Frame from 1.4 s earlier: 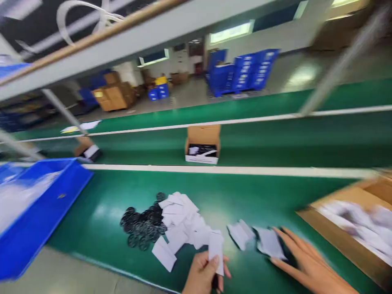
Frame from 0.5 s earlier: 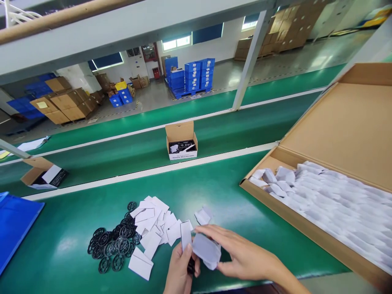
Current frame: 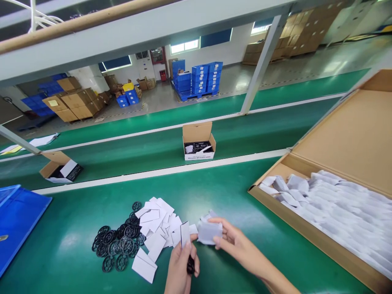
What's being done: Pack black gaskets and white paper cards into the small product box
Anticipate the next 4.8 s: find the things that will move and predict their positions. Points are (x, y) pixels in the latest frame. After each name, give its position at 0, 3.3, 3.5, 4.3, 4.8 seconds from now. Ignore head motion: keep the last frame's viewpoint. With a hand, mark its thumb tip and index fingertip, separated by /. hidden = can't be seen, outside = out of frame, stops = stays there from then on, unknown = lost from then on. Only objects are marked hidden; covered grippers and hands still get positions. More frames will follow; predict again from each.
white wrapped packet: (209, 232) hidden hidden (124, 160) (132, 159)
black round gasket: hidden hidden hidden (105, 233) (92, 221)
left hand: (187, 239)/(196, 238) (118, 159)/(119, 161) (119, 160)/(121, 158) (92, 249)/(106, 228) (94, 222)/(97, 221)

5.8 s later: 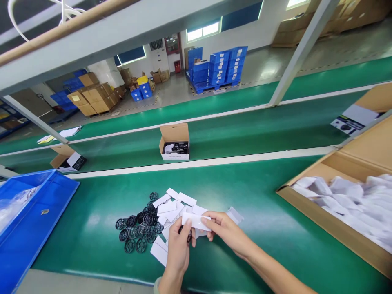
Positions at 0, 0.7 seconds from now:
left hand: (192, 219)/(195, 225) (197, 226)/(201, 232)

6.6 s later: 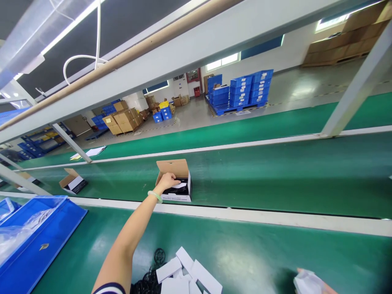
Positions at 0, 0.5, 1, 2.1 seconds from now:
white paper card: (179, 185) (189, 187) (203, 187) hidden
left hand: (180, 181)/(176, 182) (189, 180)/(185, 185) (198, 184)/(196, 188) (160, 261)/(165, 246)

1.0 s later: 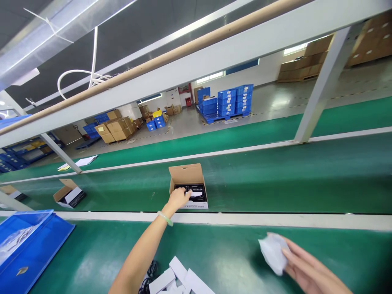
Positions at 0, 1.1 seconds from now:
left hand: (190, 191)/(189, 195) (153, 274)/(158, 258)

